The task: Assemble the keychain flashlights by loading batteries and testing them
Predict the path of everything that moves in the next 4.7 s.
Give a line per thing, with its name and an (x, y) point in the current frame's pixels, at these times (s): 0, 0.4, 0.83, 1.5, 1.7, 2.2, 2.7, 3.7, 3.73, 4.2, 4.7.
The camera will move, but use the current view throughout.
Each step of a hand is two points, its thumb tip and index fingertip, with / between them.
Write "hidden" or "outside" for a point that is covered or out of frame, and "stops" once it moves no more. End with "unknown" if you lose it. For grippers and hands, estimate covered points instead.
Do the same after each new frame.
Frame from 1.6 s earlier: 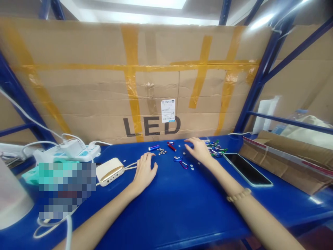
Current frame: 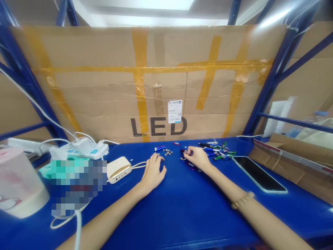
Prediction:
red flashlight body: (182, 152) (180, 151) (178, 152) (165, 165) stops
silver button battery: hidden hidden hidden hidden hidden hidden (183, 154) (166, 162) (166, 162) (166, 162) hidden
right hand: (185, 153)/(189, 157) (182, 154)/(182, 152) (184, 157)/(181, 154) (167, 165)/(165, 162) (181, 152)/(179, 151) (187, 154)/(187, 155) (184, 153)/(185, 155) (168, 163)/(167, 163) (168, 163)/(167, 163) (169, 164)/(167, 165) (168, 168)/(164, 165)

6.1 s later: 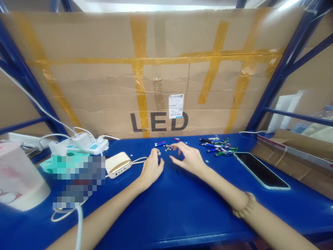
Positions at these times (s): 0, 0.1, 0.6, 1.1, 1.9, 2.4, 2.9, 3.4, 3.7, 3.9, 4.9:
red flashlight body: (159, 156) (159, 157) (162, 160) stops
left hand: (160, 159)/(161, 155) (161, 159)/(161, 156) (163, 161)/(164, 160) stops
right hand: (172, 156)/(170, 148) (173, 155)/(172, 145) (169, 162)/(165, 150) (175, 157)/(167, 151) (173, 157)/(171, 158) (174, 156)/(174, 157) stops

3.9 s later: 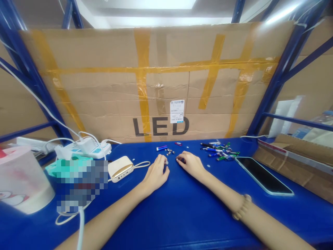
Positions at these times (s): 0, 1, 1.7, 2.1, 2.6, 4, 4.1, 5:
silver button battery: hidden hidden (177, 159) (172, 156) (166, 162) hidden hidden hidden
right hand: (179, 159)/(177, 161) (179, 160)/(177, 161) (179, 160)/(177, 160) (174, 157)/(172, 157) (171, 164)/(167, 164) (168, 170)/(165, 155) (168, 170)/(165, 155) (173, 162)/(171, 157)

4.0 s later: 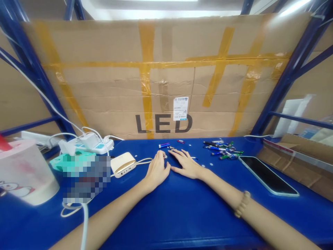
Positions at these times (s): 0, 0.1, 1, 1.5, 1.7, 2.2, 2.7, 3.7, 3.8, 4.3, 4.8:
silver button battery: hidden hidden hidden hidden hidden hidden hidden (175, 159) (176, 159) (168, 158) (168, 158)
right hand: (171, 167)/(167, 152) (171, 166)/(168, 152) (175, 160)/(173, 154) (176, 160)/(174, 154) (177, 158)/(175, 154) (176, 159)/(175, 152) (175, 160)/(174, 154) (177, 160)/(174, 158) (177, 161)/(176, 160) (173, 162)/(167, 162) (172, 162)/(169, 162)

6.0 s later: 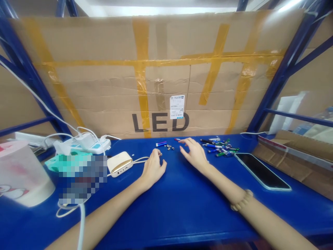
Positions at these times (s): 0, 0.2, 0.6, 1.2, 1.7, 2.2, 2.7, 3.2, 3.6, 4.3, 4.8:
red flashlight body: (160, 155) (161, 155) (161, 156) (163, 157) (165, 156) (167, 156) (167, 156) (169, 157) (168, 155) (171, 161) (171, 162)
silver button battery: hidden hidden hidden hidden hidden (178, 154) (177, 152) (171, 152) (170, 153) hidden hidden
left hand: (163, 160)/(162, 156) (164, 159)/(163, 155) (164, 160)/(163, 155) (165, 156)/(165, 157) (167, 156)/(168, 157) (169, 158)/(170, 158) (167, 157)/(170, 157) (170, 158)/(173, 158) (168, 157)/(172, 154) (170, 163)/(174, 162) (171, 162)/(174, 161)
right hand: (182, 146)/(179, 143) (176, 155)/(174, 147) (185, 150)/(183, 152) (182, 154)/(180, 152) (182, 155)/(177, 149) (179, 155)/(178, 154) (179, 153)/(177, 152) (172, 152)/(170, 151) (172, 153)/(171, 154) (176, 160)/(178, 167) (174, 160)/(177, 170)

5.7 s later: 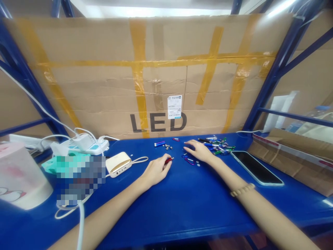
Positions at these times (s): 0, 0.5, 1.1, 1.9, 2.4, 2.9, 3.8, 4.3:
red flashlight body: (168, 160) (168, 162) (168, 161) (168, 161) (165, 157) (159, 154) stops
red flashlight cap with clip: (176, 140) (176, 140) (176, 140) (175, 140) (180, 148) (169, 157) (171, 156) (166, 156)
left hand: (172, 162)/(173, 160) (171, 163)/(173, 161) (172, 163)/(173, 161) (170, 162)/(172, 160) (167, 159)/(168, 159) (165, 153)/(162, 158) stops
right hand: (185, 147)/(184, 144) (184, 158)/(184, 153) (182, 154)/(183, 156) (177, 143)/(177, 141) (181, 147)/(182, 151) (168, 152)/(173, 162) (168, 157)/(165, 157) (167, 156)/(169, 158)

